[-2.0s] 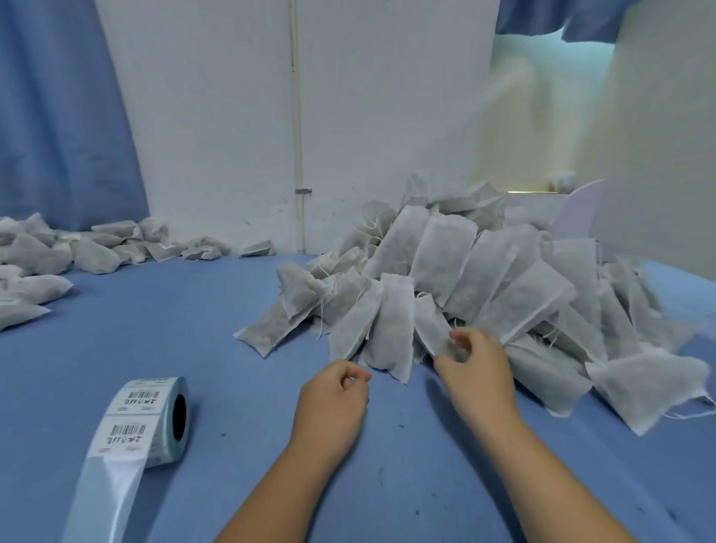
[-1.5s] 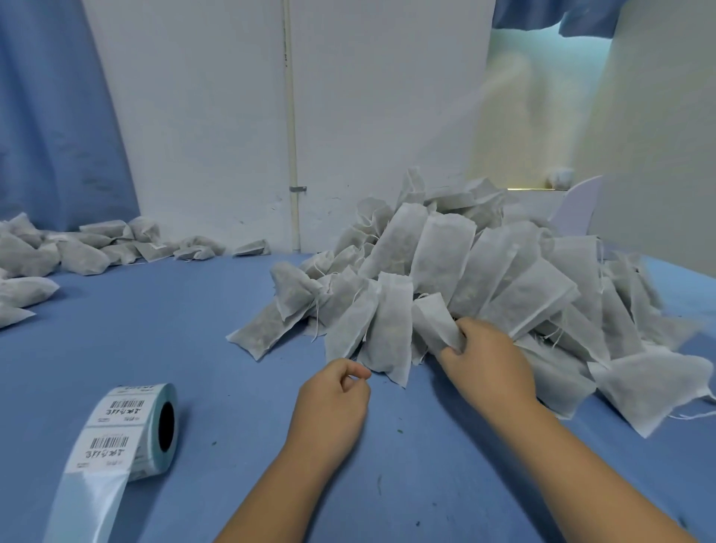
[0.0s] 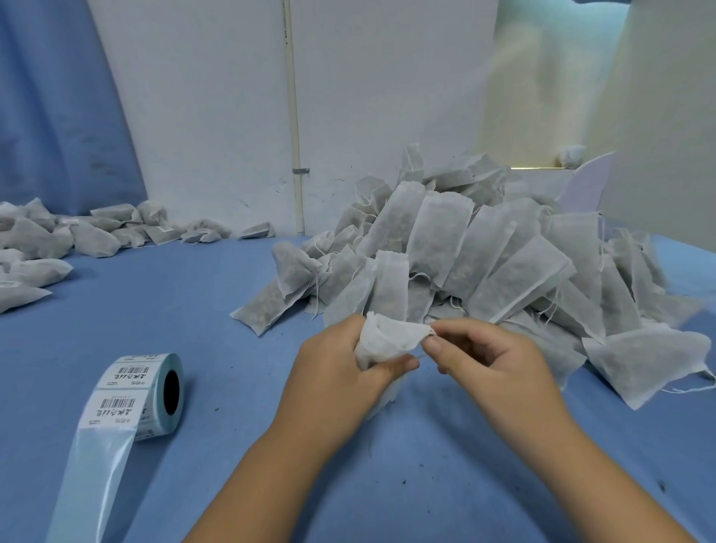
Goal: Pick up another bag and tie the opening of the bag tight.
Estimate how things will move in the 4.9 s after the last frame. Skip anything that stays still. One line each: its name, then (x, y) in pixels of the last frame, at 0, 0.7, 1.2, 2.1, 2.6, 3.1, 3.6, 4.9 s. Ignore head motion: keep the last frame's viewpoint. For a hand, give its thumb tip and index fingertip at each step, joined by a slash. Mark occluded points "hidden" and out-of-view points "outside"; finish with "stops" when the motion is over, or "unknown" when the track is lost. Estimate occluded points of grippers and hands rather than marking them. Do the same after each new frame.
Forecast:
white drawstring filter bag: (386, 353) (375, 364) (372, 347) (349, 437) (341, 438) (333, 450) (327, 443) (332, 452)
left hand: (416, 356)/(392, 336) (365, 376)/(389, 338) (369, 368)/(377, 354) (377, 304)/(400, 321) (392, 343)/(406, 327) (341, 263)/(374, 291) (338, 314)/(362, 286) (383, 324)/(376, 369)
right hand: (421, 341)/(420, 329) (450, 355)/(470, 360) (482, 235)/(499, 247) (421, 216)/(466, 232) (367, 258)/(401, 263) (348, 229)/(384, 236) (363, 319)/(364, 328) (377, 348)/(379, 354)

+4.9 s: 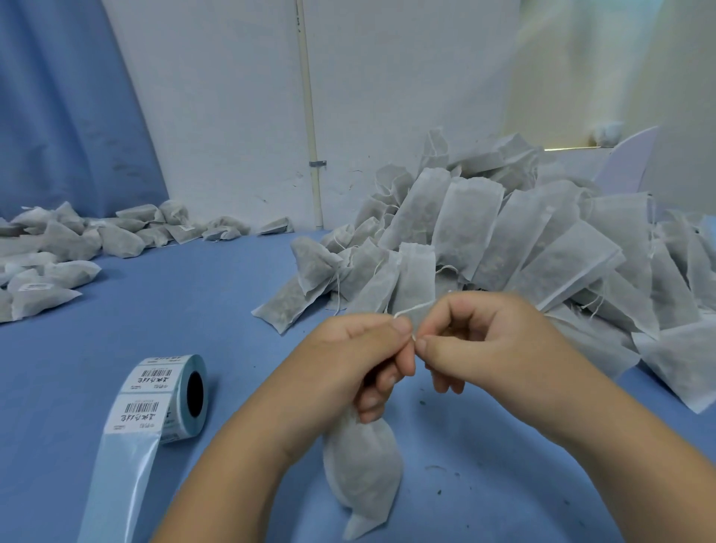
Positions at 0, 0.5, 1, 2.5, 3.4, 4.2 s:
white drawstring filter bag: (364, 468) (371, 477) (377, 479) (374, 482) (369, 488) (369, 487)
left hand: (414, 324)/(409, 375) (420, 334)/(416, 355) (408, 305)/(404, 351) (407, 328)/(408, 363) (401, 329)/(397, 367) (395, 316)/(405, 353)
right hand: (409, 351)/(411, 358) (439, 358)/(426, 366) (412, 319)/(417, 319) (400, 347)/(405, 354) (403, 347)/(392, 334) (404, 337)/(408, 334)

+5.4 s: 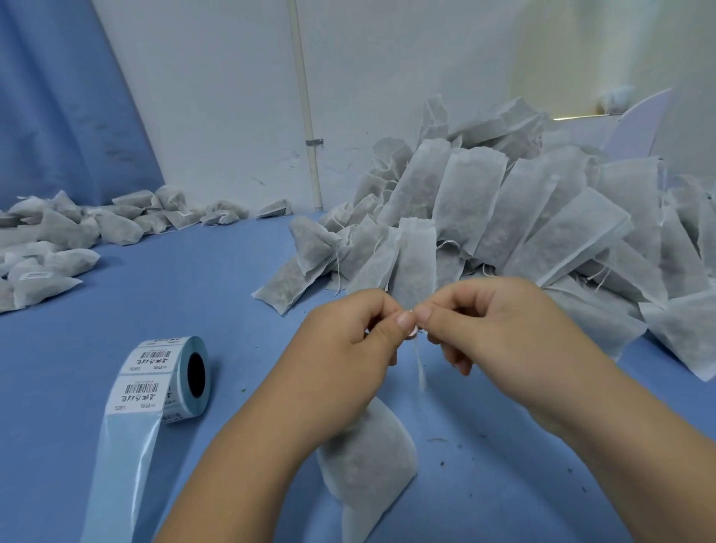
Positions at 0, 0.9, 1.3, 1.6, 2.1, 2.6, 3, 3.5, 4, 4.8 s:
white drawstring filter bag: (369, 459) (367, 460) (373, 456) (372, 455) (368, 454) (372, 460) (372, 454) (354, 456) (355, 406) (362, 361)
left hand: (409, 312)/(413, 332) (417, 313)/(419, 333) (423, 311)/(415, 328) (417, 308)/(413, 327) (417, 322)/(417, 340) (418, 330)/(418, 347) (417, 308)/(427, 323) (381, 320)/(391, 352) (375, 327)/(367, 352) (375, 303)/(377, 314)
right hand: (409, 308)/(408, 323) (408, 303)/(402, 319) (410, 295)/(404, 305) (420, 306)/(412, 297) (414, 323)/(406, 326) (419, 336)/(416, 344) (425, 314)/(424, 322) (471, 305)/(471, 316) (495, 264)/(489, 268) (401, 368)/(406, 373)

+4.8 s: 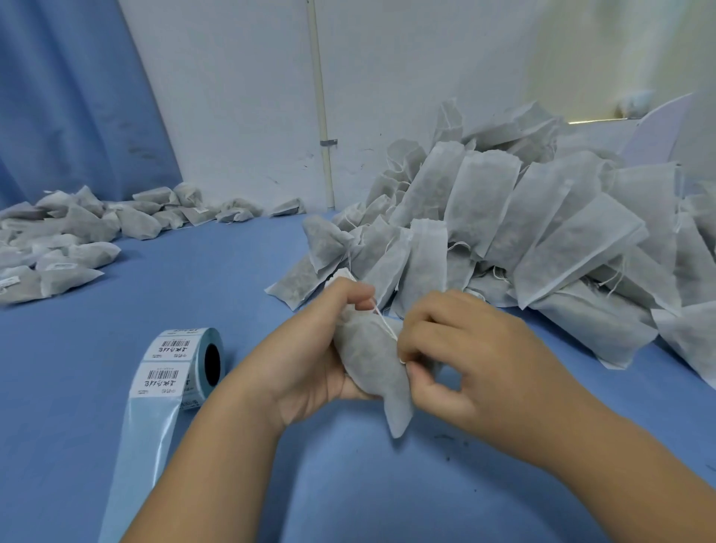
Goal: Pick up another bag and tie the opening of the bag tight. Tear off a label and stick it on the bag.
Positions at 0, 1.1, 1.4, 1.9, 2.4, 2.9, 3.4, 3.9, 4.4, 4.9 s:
white drawstring filter bag: (373, 356) (337, 297) (139, 250) (116, 300) (132, 279) (138, 289) (141, 292) stops
roll of barcode labels with blue backing: (186, 367) (186, 367) (186, 367) (188, 367) (196, 359) (190, 355) (191, 352) (194, 353) (188, 355) (184, 356)
white barcode label: (160, 380) (160, 380) (160, 380) (160, 380) (160, 380) (160, 380) (191, 362) (201, 363) (204, 359) (198, 352)
left hand: (386, 300)/(388, 311) (345, 306)/(353, 291) (142, 256)/(151, 243) (121, 292)/(119, 291) (129, 280)/(157, 272) (143, 288)/(153, 278) (145, 287)/(162, 274) (143, 290)/(165, 276) (142, 289)/(163, 275) (142, 289)/(155, 276)
right hand: (410, 364)/(415, 369) (340, 330)/(358, 304) (230, 324)/(243, 317) (192, 397)/(202, 390) (219, 384)/(214, 372) (137, 393)/(171, 375) (160, 378)/(188, 370) (178, 367)/(198, 363) (183, 357)/(201, 365) (188, 357)/(190, 364)

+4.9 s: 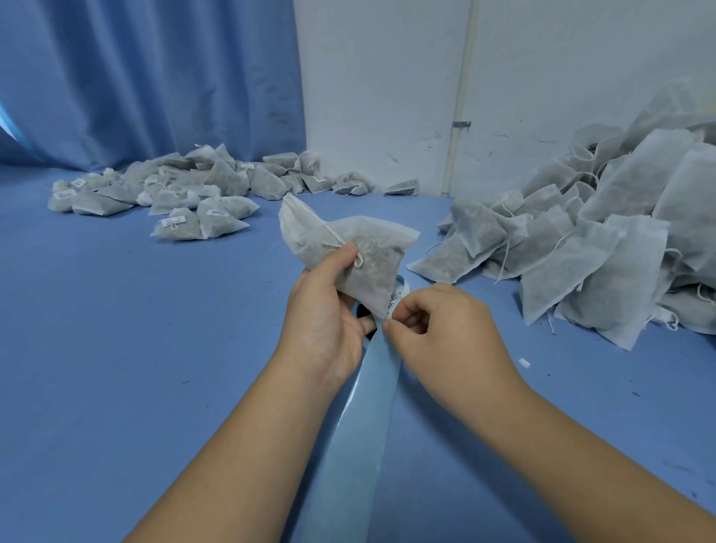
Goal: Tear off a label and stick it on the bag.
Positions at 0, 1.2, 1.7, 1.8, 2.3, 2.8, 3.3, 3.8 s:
white drawstring filter bag: (351, 250) (351, 251) (352, 251) (352, 252) (358, 325) (379, 346) (365, 339) (343, 283)
roll of barcode labels with blue backing: (380, 317) (380, 318) (382, 318) (382, 320) (396, 298) (368, 427) (399, 312) (395, 314)
white barcode label: (394, 316) (391, 314) hidden hidden hidden hidden (434, 318) (518, 323)
left hand: (360, 244)/(364, 234) (359, 246)/(367, 238) (360, 247)/(372, 239) (358, 250)/(366, 243) (354, 353)/(380, 336) (378, 363)/(390, 353) (367, 357)/(371, 353) (357, 309)/(359, 295)
right hand: (385, 319)/(391, 326) (383, 320)/(392, 326) (393, 325)/(392, 331) (396, 326)/(396, 332) (399, 323)/(400, 336) (399, 322)/(403, 334) (452, 323)/(451, 333) (530, 333)/(536, 344)

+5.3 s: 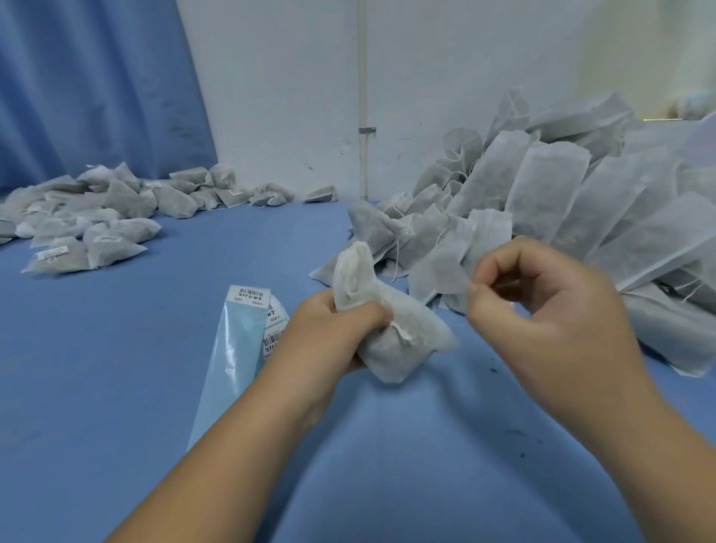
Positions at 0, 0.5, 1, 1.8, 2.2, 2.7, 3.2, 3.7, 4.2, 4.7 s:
white drawstring filter bag: (388, 319) (373, 301) (377, 308) (406, 318) (412, 319) (403, 318) (411, 299) (339, 273) (170, 258) hidden
white barcode label: (451, 277) (405, 318) (401, 341) (421, 323) (423, 328) (422, 327) (420, 310) (346, 263) (165, 245) hidden
left hand: (391, 318)/(392, 311) (391, 313)/(393, 300) (396, 314)/(401, 307) (427, 331)/(424, 302) (428, 353)/(430, 311) (434, 347)/(431, 312) (387, 279)/(385, 257) (313, 241)/(307, 214) (144, 273)/(144, 274) (111, 209)/(117, 209)
right hand: (471, 297)/(477, 303) (423, 346)/(431, 342) (410, 376)/(409, 355) (419, 308)/(414, 318) (409, 314)/(413, 324) (428, 293)/(410, 322) (418, 315)/(414, 302) (347, 256)/(347, 255) (188, 230)/(192, 241) (256, 216)/(253, 217)

